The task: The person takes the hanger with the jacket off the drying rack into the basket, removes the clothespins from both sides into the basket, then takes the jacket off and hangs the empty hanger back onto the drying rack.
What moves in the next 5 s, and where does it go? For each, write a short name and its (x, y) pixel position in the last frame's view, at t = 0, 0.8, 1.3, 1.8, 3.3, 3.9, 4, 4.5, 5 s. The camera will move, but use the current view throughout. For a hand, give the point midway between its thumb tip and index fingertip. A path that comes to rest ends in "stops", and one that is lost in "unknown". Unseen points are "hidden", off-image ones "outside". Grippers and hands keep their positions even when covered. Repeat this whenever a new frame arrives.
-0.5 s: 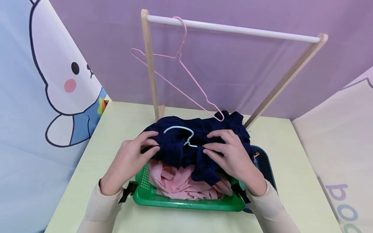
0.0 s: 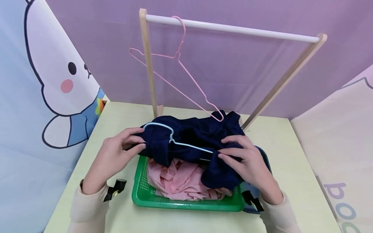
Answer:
light blue wire hanger: (174, 145) (168, 145) (170, 145) (189, 147) (214, 149) (208, 144) (207, 143) (212, 147) (220, 146)
left hand: (142, 139) (139, 140) (142, 141) (158, 144) (181, 144) (176, 142) (176, 142) (178, 145) (180, 146)
right hand: (218, 156) (242, 162) (242, 163) (226, 150) (238, 151) (236, 144) (234, 142) (216, 140) (224, 141)

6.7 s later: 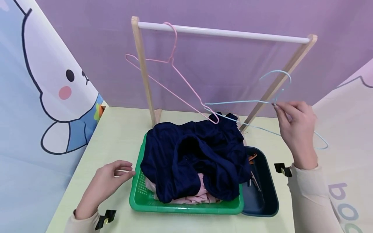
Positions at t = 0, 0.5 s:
light blue wire hanger: (269, 115) (255, 83)
right hand: (275, 105) (262, 74)

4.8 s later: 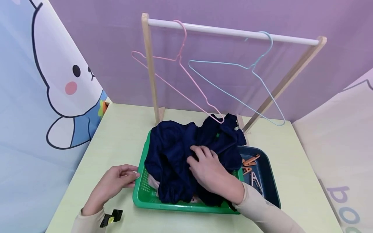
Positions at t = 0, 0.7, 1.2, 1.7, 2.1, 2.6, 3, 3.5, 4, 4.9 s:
right hand: (187, 166) (184, 177) (185, 177) (216, 147) (234, 142) (237, 140) (232, 138) (203, 164) (198, 164) (215, 134)

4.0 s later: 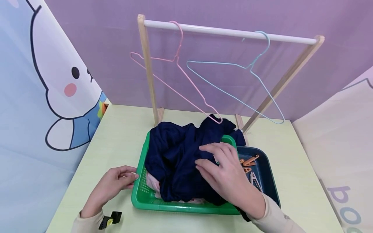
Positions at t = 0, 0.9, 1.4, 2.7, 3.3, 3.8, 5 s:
right hand: (195, 165) (214, 134) (215, 134) (225, 141) (209, 137) (210, 134) (191, 155)

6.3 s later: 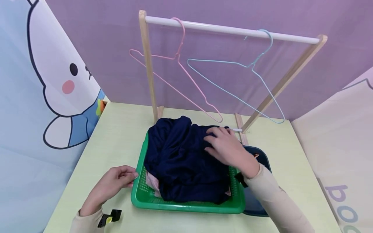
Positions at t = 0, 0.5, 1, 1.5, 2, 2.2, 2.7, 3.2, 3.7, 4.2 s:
right hand: (204, 144) (220, 135) (220, 136) (216, 156) (216, 151) (209, 148) (172, 122) (170, 123) (173, 124) (200, 157)

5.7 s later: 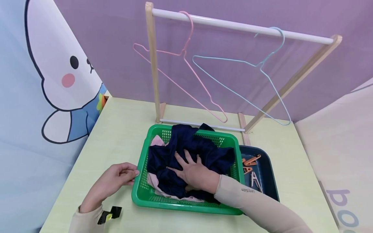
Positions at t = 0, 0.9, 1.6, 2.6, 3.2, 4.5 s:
right hand: (173, 180) (197, 132) (195, 127) (182, 168) (170, 179) (191, 131)

